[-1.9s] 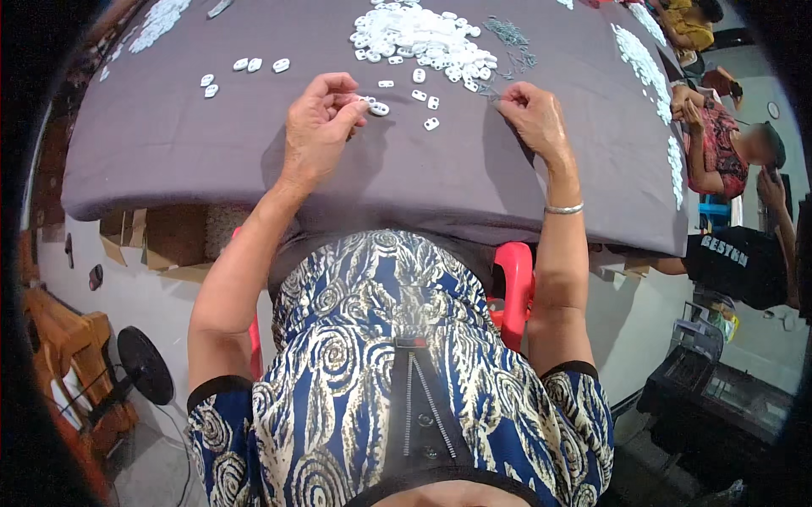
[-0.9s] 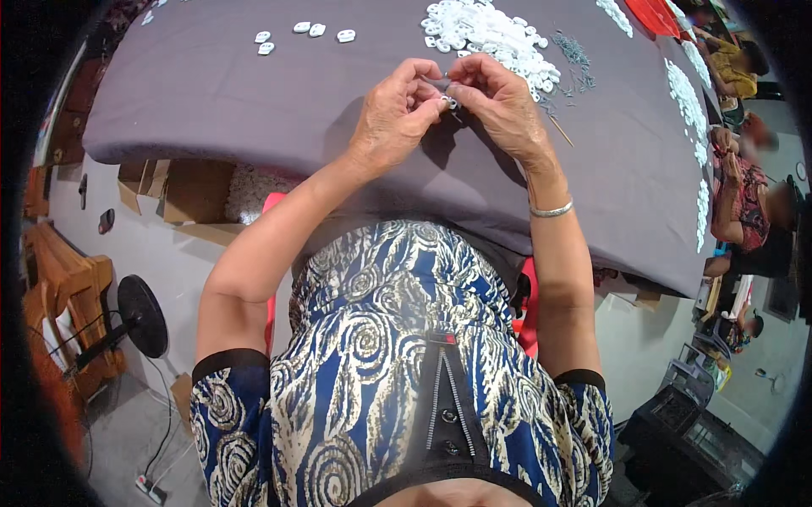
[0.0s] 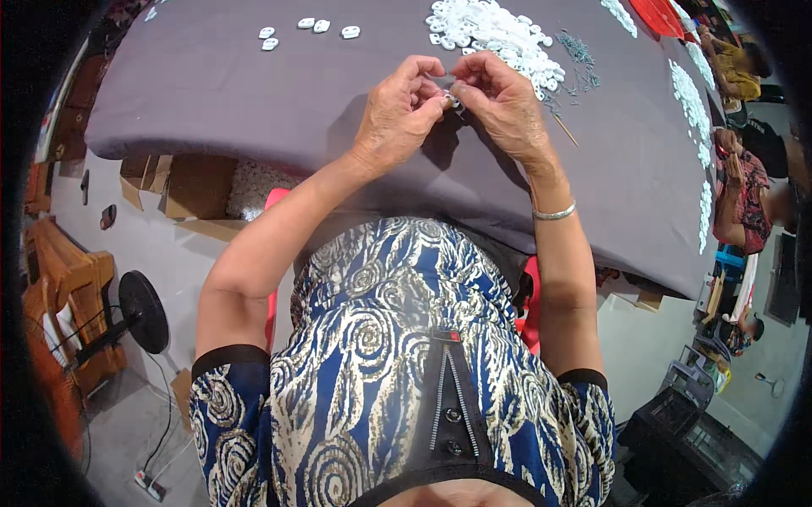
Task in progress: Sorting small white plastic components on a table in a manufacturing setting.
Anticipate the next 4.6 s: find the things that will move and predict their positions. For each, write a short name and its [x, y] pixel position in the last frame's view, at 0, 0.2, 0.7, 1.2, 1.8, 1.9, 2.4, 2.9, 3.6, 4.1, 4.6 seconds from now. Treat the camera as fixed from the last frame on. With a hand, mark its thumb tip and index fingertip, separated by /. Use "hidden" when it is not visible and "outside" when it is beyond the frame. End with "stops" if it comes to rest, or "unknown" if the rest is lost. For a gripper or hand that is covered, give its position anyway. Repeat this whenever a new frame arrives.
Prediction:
white plastic two-hole insert: [448, 98] [446, 98] [445, 98] [441, 92] [423, 78] [423, 78] [424, 78] [440, 91] [452, 108] stops
white oval plastic shell: [453, 99] [453, 99] [453, 99] [453, 99] [445, 96] [444, 94] [455, 81] [463, 89] [457, 82] [453, 85] [452, 90]
thin metal pin: [450, 93] [449, 93] [447, 92] [443, 84] [424, 69] [423, 69] [424, 69] [441, 82] hidden hidden hidden
left hand: [443, 99]/[440, 74] [443, 99]/[439, 74] [440, 98]/[436, 73] [435, 92]/[427, 67] [420, 76]/[408, 53] [418, 76]/[406, 52] [419, 77]/[407, 54] [433, 90]/[427, 65] [445, 107]/[442, 72] stops
right hand: [457, 87]/[456, 73] [459, 87]/[455, 70] [458, 88]/[454, 75] [493, 71]/[486, 67] [454, 95]/[448, 79] [452, 99]/[444, 83] [461, 89]/[457, 81] [471, 91]/[474, 85] [465, 83]/[465, 81] [463, 86]/[462, 83] [461, 91]/[460, 87]

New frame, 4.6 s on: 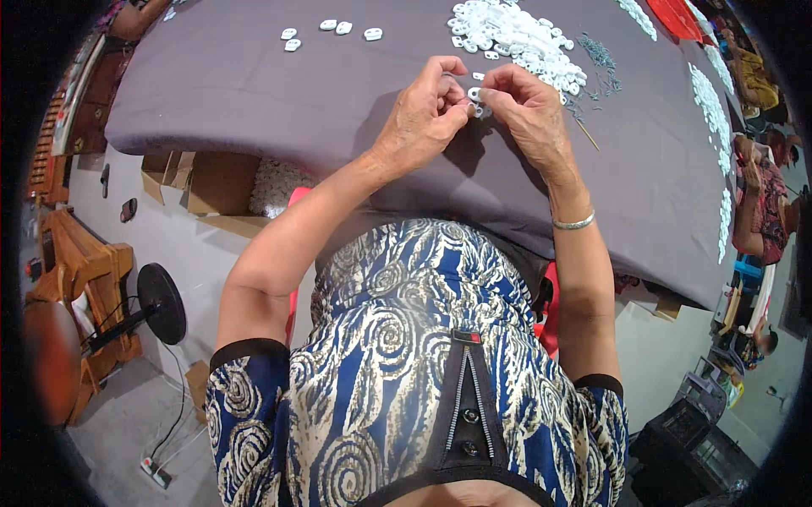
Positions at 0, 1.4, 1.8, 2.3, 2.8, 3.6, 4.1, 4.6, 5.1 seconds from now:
white oval plastic shell: [476, 94] [475, 100] [470, 105] [469, 107] [469, 114] hidden hidden hidden hidden
left hand: [466, 107]/[464, 74] [463, 106]/[463, 79] [462, 107]/[466, 86] [463, 100]/[466, 85] [463, 103]/[462, 88] [431, 75]/[463, 91] [423, 70]/[455, 83] [406, 62]/[433, 70] [398, 60]/[425, 66]
right hand: [484, 94]/[483, 91] [469, 119]/[480, 96] [466, 120]/[477, 105] [462, 119]/[478, 112] [454, 118]/[476, 111] [429, 126]/[443, 120] [433, 122]/[447, 120] [427, 104]/[433, 108] [426, 101]/[431, 105]

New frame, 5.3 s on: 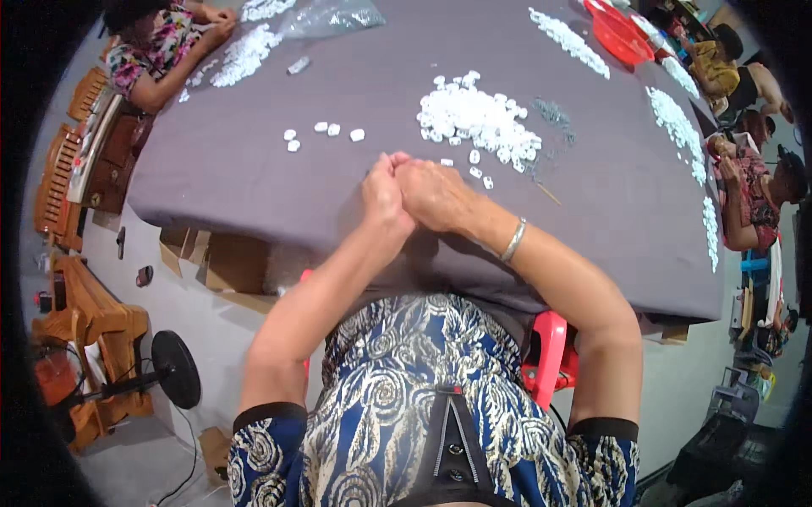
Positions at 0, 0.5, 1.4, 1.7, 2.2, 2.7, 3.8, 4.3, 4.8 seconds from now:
white oval plastic shell: [475, 156] [475, 156] [475, 156] [475, 156] [475, 156] [476, 155] [455, 169] [451, 175] [448, 170]
assembled white plastic piece: [357, 134] [357, 134] [357, 134] [357, 134] [358, 134] hidden [315, 145] stops
left hand: [379, 155]/[403, 157] [378, 156]/[401, 161] [410, 184]/[409, 186] [347, 145]/[342, 143] [365, 133]/[359, 121] [368, 143]/[365, 130] [447, 174]/[445, 150] [450, 179]/[447, 160] [442, 170]/[444, 163]
right hand: [405, 191]/[410, 191] [406, 190]/[408, 190] [407, 194]/[423, 190] [418, 209]/[433, 199] [415, 210]/[429, 203] [474, 160]/[476, 159] [461, 165]/[458, 163] [458, 168]/[456, 166] [457, 172]/[455, 169]

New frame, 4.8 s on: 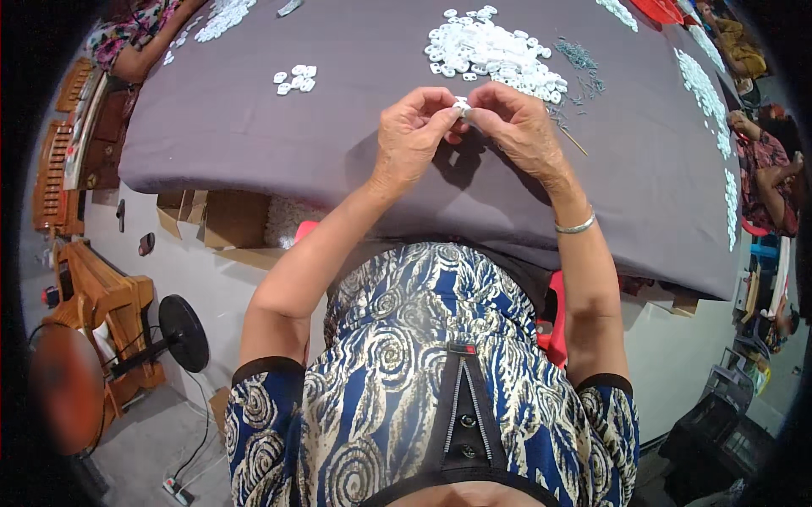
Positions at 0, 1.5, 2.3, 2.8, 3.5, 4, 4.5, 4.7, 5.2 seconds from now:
white oval plastic shell: [461, 109] hidden hidden hidden hidden [420, 101] hidden hidden hidden
white plastic two-hole insert: [457, 100] [457, 100] [457, 100] [457, 100] [473, 107] [484, 113] [467, 111] [461, 110] [445, 109]
left hand: [454, 109]/[456, 101] [424, 104]/[421, 96] [425, 104]/[424, 98] [433, 100]/[434, 90] [459, 101]/[458, 95] [472, 113]/[476, 107] [468, 117]/[473, 108] [445, 111]/[452, 108] [439, 107]/[441, 106]
right hand: [471, 112]/[468, 109] [536, 99]/[542, 99] [540, 100]/[537, 98] [543, 100]/[540, 95] [534, 104]/[530, 98] [491, 109]/[489, 108] [489, 119]/[488, 125] [463, 116]/[465, 114] [461, 111]/[466, 106]

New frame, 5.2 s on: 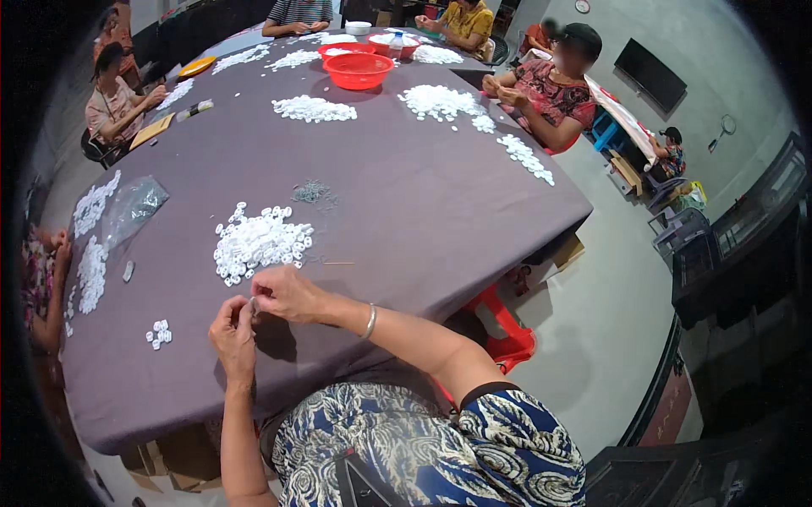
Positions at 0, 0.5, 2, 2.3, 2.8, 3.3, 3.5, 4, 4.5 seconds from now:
white plastic two-hole insert: [251, 302] hidden hidden [258, 293] [272, 296] stops
left hand: [246, 303]/[248, 302] [246, 292]/[247, 284] [259, 294]/[258, 286] [257, 294]/[251, 283] [269, 298]/[258, 286] [269, 298]/[255, 286] [269, 298]/[255, 285] [267, 297]/[250, 290] [264, 296]/[249, 292]
right hand: [259, 297]/[261, 291] [259, 298]/[258, 293] [261, 288]/[268, 292] [262, 285]/[262, 286] stops

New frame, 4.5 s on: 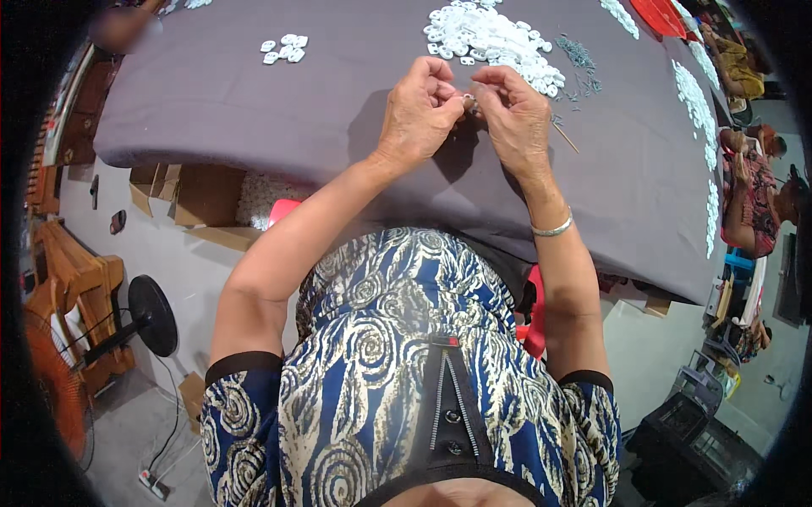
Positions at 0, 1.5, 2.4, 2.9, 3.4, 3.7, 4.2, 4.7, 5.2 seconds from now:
white plastic two-hole insert: [467, 100] [461, 93] [460, 92] [464, 93] [477, 104] [474, 102] [456, 84] [449, 75] [462, 89]
small white plastic piece: hidden [548, 102] [515, 91] [509, 97] hidden hidden hidden hidden hidden
white oval plastic shell: hidden hidden hidden [525, 81] [508, 85] [503, 86] [479, 108] [470, 115] [483, 100]
thin metal pin: [472, 93] [462, 84] [461, 83] [464, 84] [479, 95] [475, 93] [456, 74] [459, 76] [461, 79]
left hand: [462, 98]/[447, 81] [456, 93]/[450, 70] [455, 91]/[448, 70] [457, 93]/[449, 72] [470, 103]/[468, 78] [468, 102]/[466, 78] [454, 85]/[445, 63] [443, 74]/[432, 55] [456, 87]/[446, 61]
right hand: [480, 87]/[477, 78] [551, 99]/[554, 100] [522, 89]/[526, 85] [521, 86]/[523, 80] [515, 84]/[504, 78] [510, 88]/[502, 83] [490, 113]/[485, 98] [481, 116]/[477, 102] [484, 101]/[489, 92]

